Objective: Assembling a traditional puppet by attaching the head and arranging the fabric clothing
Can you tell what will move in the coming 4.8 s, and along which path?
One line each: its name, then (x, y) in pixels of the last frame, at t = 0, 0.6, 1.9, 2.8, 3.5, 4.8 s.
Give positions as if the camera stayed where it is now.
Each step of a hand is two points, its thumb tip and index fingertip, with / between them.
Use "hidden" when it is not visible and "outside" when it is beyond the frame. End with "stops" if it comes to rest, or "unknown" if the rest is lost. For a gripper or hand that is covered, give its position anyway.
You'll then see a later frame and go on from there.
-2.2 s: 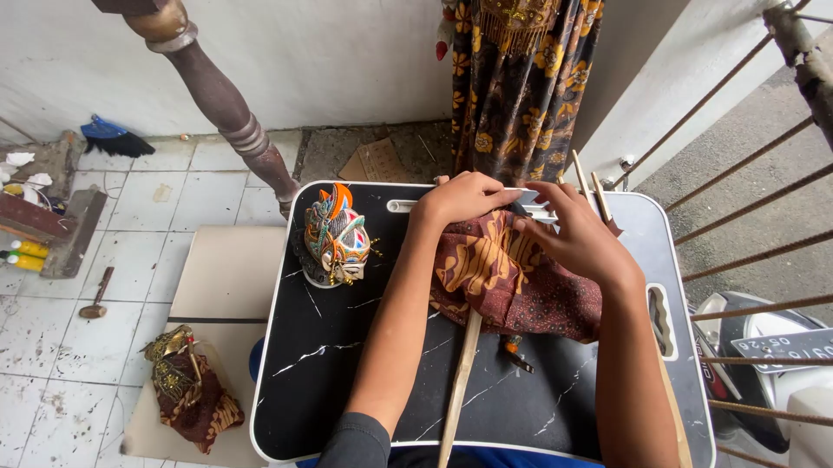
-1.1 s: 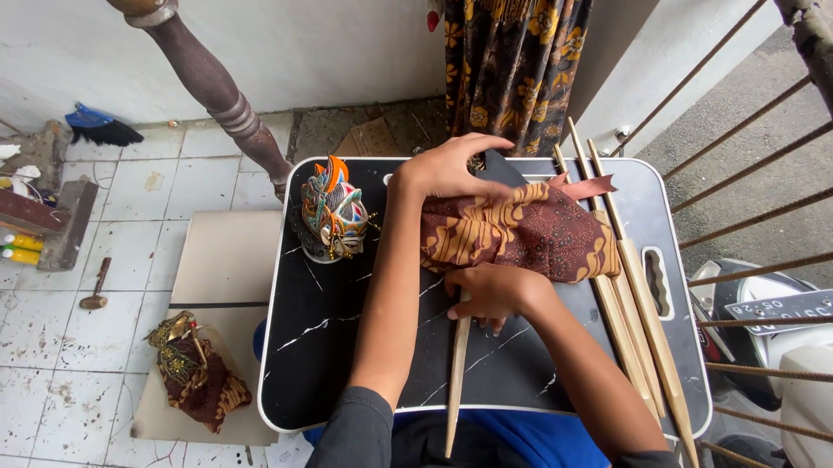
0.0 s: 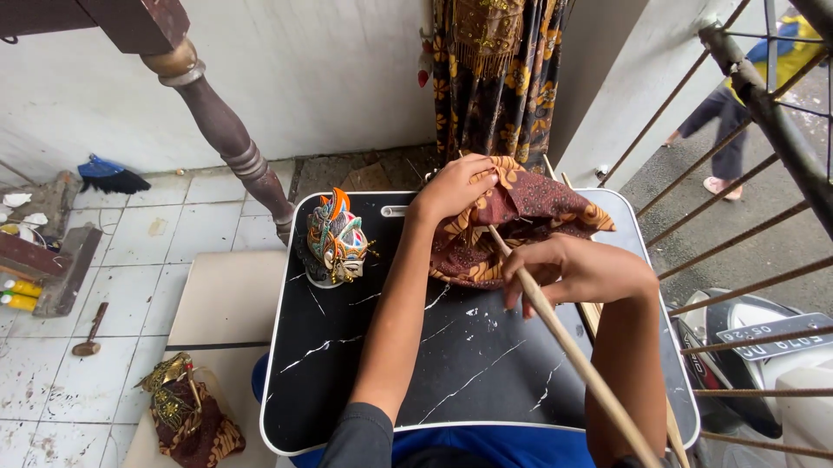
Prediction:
puppet body with brown batik skirt: (510, 214) (506, 227) (483, 224) (484, 220) (493, 239) (491, 224)
thin wooden rod: (573, 348) (579, 206) (651, 304) hidden (640, 300) (640, 300)
long tapered wooden rod: (633, 316) (633, 316) (633, 316) (638, 302) (611, 321) (502, 263)
left hand: (494, 179)/(496, 171) (495, 196)/(500, 184) (567, 267)/(556, 269) (564, 259)/(568, 252) (492, 228)/(500, 185) (501, 223)/(480, 165)
right hand: (522, 312)/(500, 293) (571, 249)/(554, 254) (627, 258)/(628, 231) (611, 258)/(617, 258) (568, 239)/(551, 223) (499, 205)/(503, 162)

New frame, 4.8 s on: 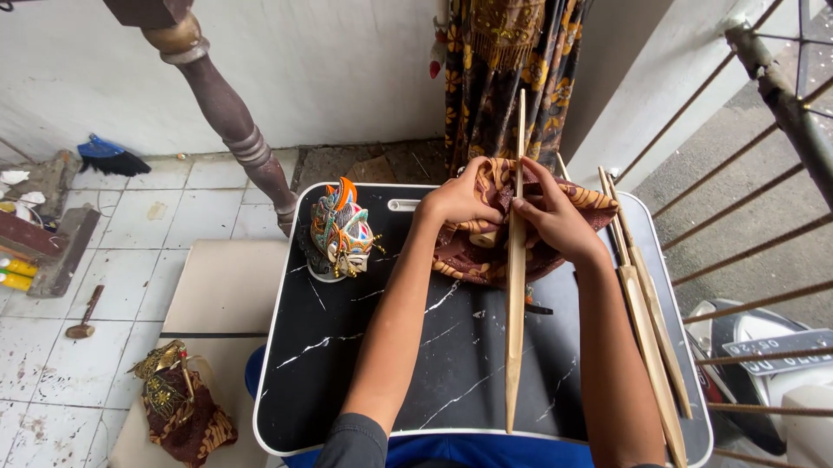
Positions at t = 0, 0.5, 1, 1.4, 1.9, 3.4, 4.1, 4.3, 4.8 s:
puppet body with brown batik skirt: (501, 224) (505, 206) (510, 190) (510, 190) (513, 189) (525, 198) stops
long tapered wooden rod: (515, 266) (532, 255) (569, 282) (641, 300) (608, 328) (638, 346) (639, 353) (638, 354) (601, 348)
left hand: (512, 223)/(492, 160) (506, 187)/(478, 138) (489, 172)/(473, 156) (497, 173)/(478, 163) (495, 170)/(478, 163) (509, 181)/(496, 160) (510, 181)/(496, 159) (513, 182)/(495, 159) (518, 185)/(500, 160)
right hand: (512, 204)/(518, 158) (518, 192)/(526, 141) (539, 205)/(527, 179) (552, 232)/(546, 241) (557, 267)/(553, 280) (574, 275)/(565, 284) (581, 290)/(581, 302) (580, 285)/(571, 298) (552, 271)/(544, 280)

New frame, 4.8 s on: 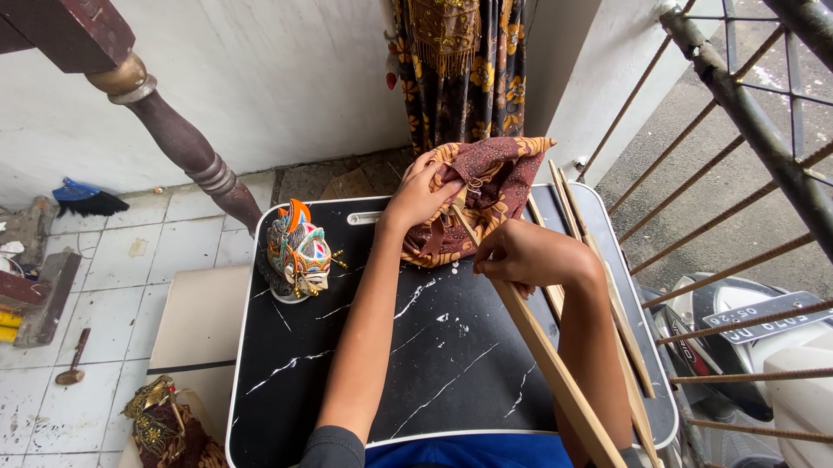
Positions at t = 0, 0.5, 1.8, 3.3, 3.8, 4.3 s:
puppet body with brown batik skirt: (475, 199) (473, 196) (485, 194) (480, 213) (481, 216) (473, 223)
long tapered wooden rod: (536, 341) (530, 331) (463, 322) (458, 335) (456, 336) (450, 345)
left hand: (461, 188)/(445, 165) (460, 189)/(446, 168) (448, 152)/(432, 129) (462, 209)/(459, 201) (459, 189)/(450, 154) (449, 174)/(442, 174)
right hand: (486, 271)/(481, 280) (474, 254)/(474, 265) (446, 274)/(450, 273) (438, 291)/(456, 294) (436, 293)/(455, 294) (434, 305)/(448, 303)

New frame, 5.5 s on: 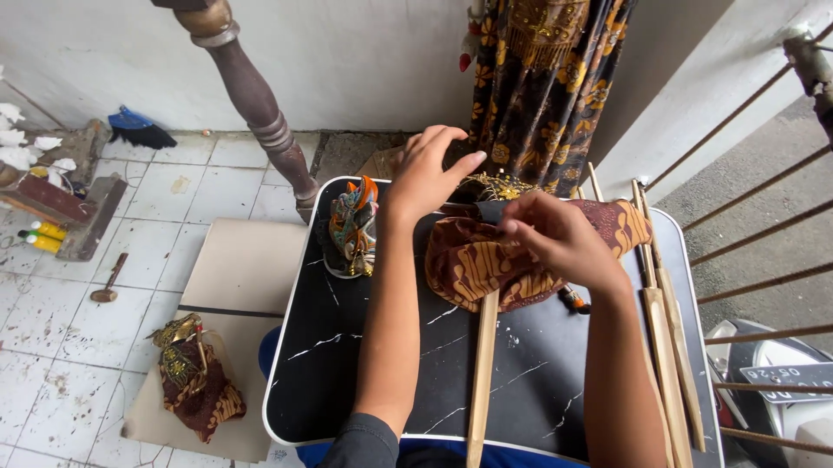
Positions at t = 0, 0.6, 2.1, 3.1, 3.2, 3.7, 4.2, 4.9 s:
painted puppet head with crown: (351, 227) (361, 225) (511, 108) (512, 130) (512, 131) (518, 110) (520, 110) (522, 118)
left hand: (480, 153)/(466, 137) (353, 212)/(338, 183) (528, 126)/(496, 79) (510, 113)/(494, 101) (513, 113)/(498, 101) (511, 101)/(501, 73) (513, 100)/(500, 76) (515, 101)/(506, 87)
right hand: (505, 230)/(500, 218) (349, 235)/(355, 199) (506, 141)/(534, 102) (522, 138)/(535, 122) (522, 138)/(535, 121) (520, 129)/(542, 94) (524, 133)/(546, 98) (522, 131)/(544, 101)

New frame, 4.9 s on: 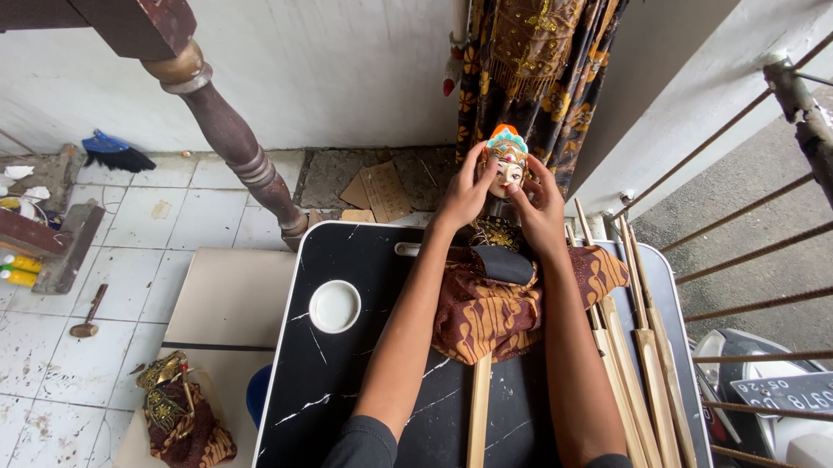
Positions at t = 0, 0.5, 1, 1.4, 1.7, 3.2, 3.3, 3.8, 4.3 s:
painted puppet head with crown: (506, 161) (508, 156) (507, 174) (507, 177) (502, 180) (501, 181) (499, 181) (496, 184) (495, 187)
left hand: (499, 159)/(489, 138) (503, 157)/(490, 138) (505, 167)/(492, 164) (508, 165)/(490, 165) (510, 162)/(490, 153) (494, 153)/(494, 153) (492, 156)/(491, 154) (494, 161)/(491, 154) (497, 165)/(498, 157)
right hand: (507, 186)/(528, 154) (513, 181)/(532, 151) (527, 174)/(540, 158) (511, 177)/(520, 163) (508, 183)/(516, 166) (533, 171)/(514, 163) (533, 172)/(513, 165) (504, 179)/(509, 156) (512, 178)/(511, 157)

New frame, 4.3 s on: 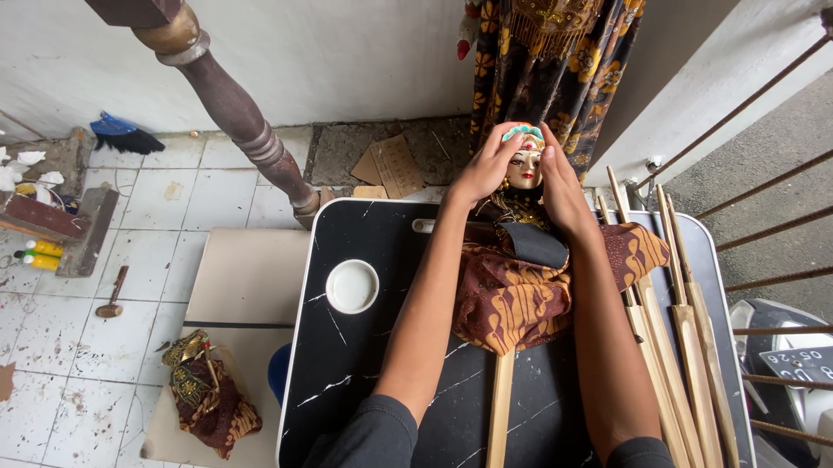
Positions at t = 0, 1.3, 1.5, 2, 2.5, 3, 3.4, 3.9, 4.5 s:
puppet body with brown batik skirt: (521, 279) (521, 279) (521, 279) (521, 279) (521, 279) (521, 279) (521, 279) (524, 284) (522, 297)
painted puppet head with crown: (523, 157) (522, 159) (518, 159) (519, 157) (517, 157) (510, 155) (513, 154) (526, 162) (534, 175)
long tapered wooden rod: (501, 394) (501, 394) (501, 394) (501, 394) (501, 394) (501, 394) (501, 394) (501, 394) (485, 445)
left hand: (525, 132)/(525, 124) (530, 130)/(527, 123) (524, 130)/(522, 128) (529, 127)/(523, 128) (528, 126)/(522, 127) (519, 124)/(515, 127) (516, 124)/(503, 124) (543, 206)/(500, 143) (530, 255)/(489, 206)
right hand: (545, 146)/(542, 122) (540, 148)/(532, 142) (532, 147)/(527, 141) (534, 143)/(529, 139) (530, 146)/(524, 143) (524, 144)/(521, 127) (504, 177)/(538, 139) (506, 258)/(541, 213) (523, 314)/(540, 263)

